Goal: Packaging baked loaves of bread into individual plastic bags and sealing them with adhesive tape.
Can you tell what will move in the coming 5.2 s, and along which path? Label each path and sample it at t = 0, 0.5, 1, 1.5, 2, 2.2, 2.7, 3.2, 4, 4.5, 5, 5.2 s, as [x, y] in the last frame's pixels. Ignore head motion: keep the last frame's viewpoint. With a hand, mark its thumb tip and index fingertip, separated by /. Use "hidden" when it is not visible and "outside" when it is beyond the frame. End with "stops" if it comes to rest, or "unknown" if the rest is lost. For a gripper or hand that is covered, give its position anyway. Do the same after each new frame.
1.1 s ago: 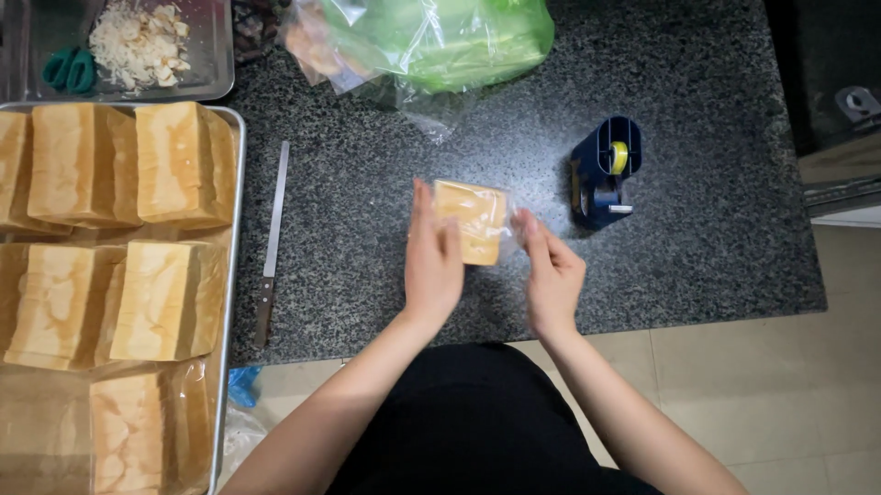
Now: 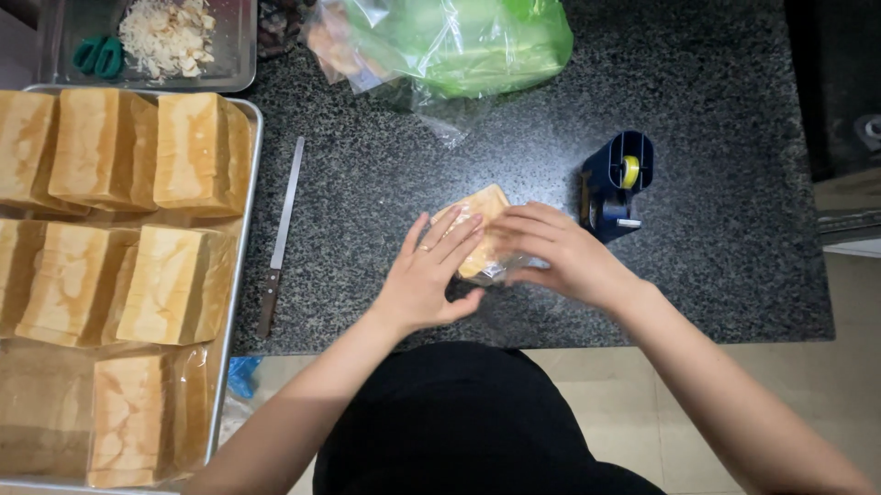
bread loaf in clear plastic bag: [474, 234] [477, 227] [485, 226] [484, 222] [489, 221] [490, 219] [486, 218] [477, 224] [481, 229] stops
left hand: [478, 294]/[484, 231] [487, 273]/[477, 228] [485, 269]/[487, 225] [483, 265]/[486, 221] [484, 263]/[489, 219] [484, 263]/[488, 217] [483, 261]/[486, 217] [479, 269]/[480, 226] [485, 275]/[490, 226] stops
right hand: [499, 282]/[494, 245] [483, 236]/[499, 227] [604, 214]/[627, 208] [644, 188]/[646, 204] [638, 236]/[639, 238] [616, 231]/[613, 235] [560, 248]/[553, 248] [520, 231]/[573, 186] [510, 230]/[534, 212] [509, 232]/[534, 214] [519, 214]/[523, 208] [528, 208]/[513, 211]

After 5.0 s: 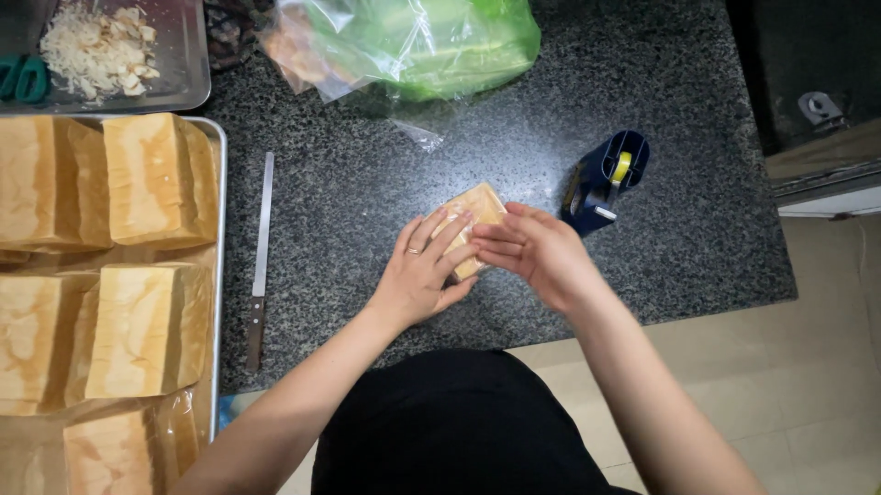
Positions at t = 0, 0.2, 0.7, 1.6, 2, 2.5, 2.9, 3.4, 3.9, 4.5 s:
bread loaf in clear plastic bag: [474, 230] [474, 231] [472, 232] [472, 232] [472, 231] [470, 228] [471, 235] [460, 232] [457, 231] [402, 287]
left hand: [477, 276]/[480, 244] [479, 277]/[473, 243] [476, 278]/[478, 243] [473, 273]/[477, 242] [471, 270]/[478, 238] [472, 269]/[478, 234] [475, 277]/[450, 217] [469, 283]/[407, 207] [477, 244]/[402, 196] [356, 290]/[329, 261]
right hand: [512, 213]/[510, 206] [522, 206]/[502, 210] [528, 210]/[514, 218] [567, 209]/[543, 226] [564, 223]/[553, 225] [510, 268]/[486, 240] [514, 281]/[487, 251] [464, 273]/[469, 232] [490, 233]/[500, 199] [414, 230]/[399, 225]

